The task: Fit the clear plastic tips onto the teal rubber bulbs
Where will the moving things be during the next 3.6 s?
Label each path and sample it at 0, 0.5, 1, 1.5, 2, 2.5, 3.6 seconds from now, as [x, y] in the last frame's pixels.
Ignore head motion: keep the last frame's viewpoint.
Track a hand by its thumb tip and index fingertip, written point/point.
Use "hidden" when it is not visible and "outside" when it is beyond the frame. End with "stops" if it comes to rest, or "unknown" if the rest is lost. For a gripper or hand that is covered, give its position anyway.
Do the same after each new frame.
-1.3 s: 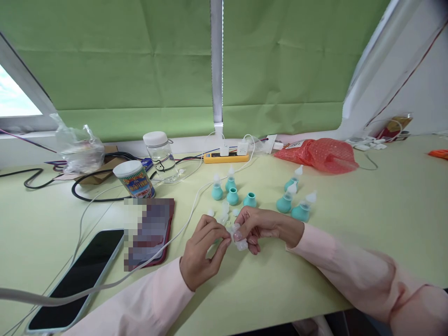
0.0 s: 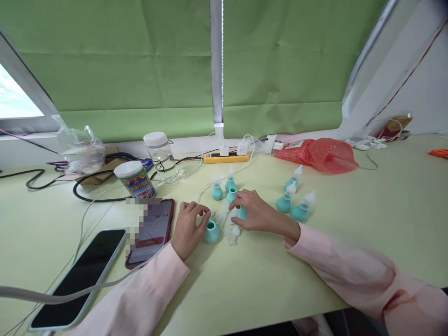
small clear plastic valve: [217, 221] [212, 214] stops
teal rubber bulb with clear collar: [300, 213] [300, 213] [300, 213] [294, 215] [243, 285] [229, 274] [239, 263]
clear pointed plastic tip: [310, 197] [310, 197] [310, 197] [310, 201] [266, 280] [251, 247] hidden
left hand: [211, 213]/[211, 216] [208, 213]/[212, 212] [214, 223]/[218, 218] [216, 234]/[220, 223] [258, 291]/[253, 280] [246, 276]/[246, 264] [231, 248]/[231, 248]
right hand: [233, 219]/[230, 212] [243, 190]/[237, 183] [312, 196]/[306, 181] [301, 208]/[308, 211] [258, 291]/[256, 278] [246, 227]/[258, 249] [238, 261]/[229, 240]

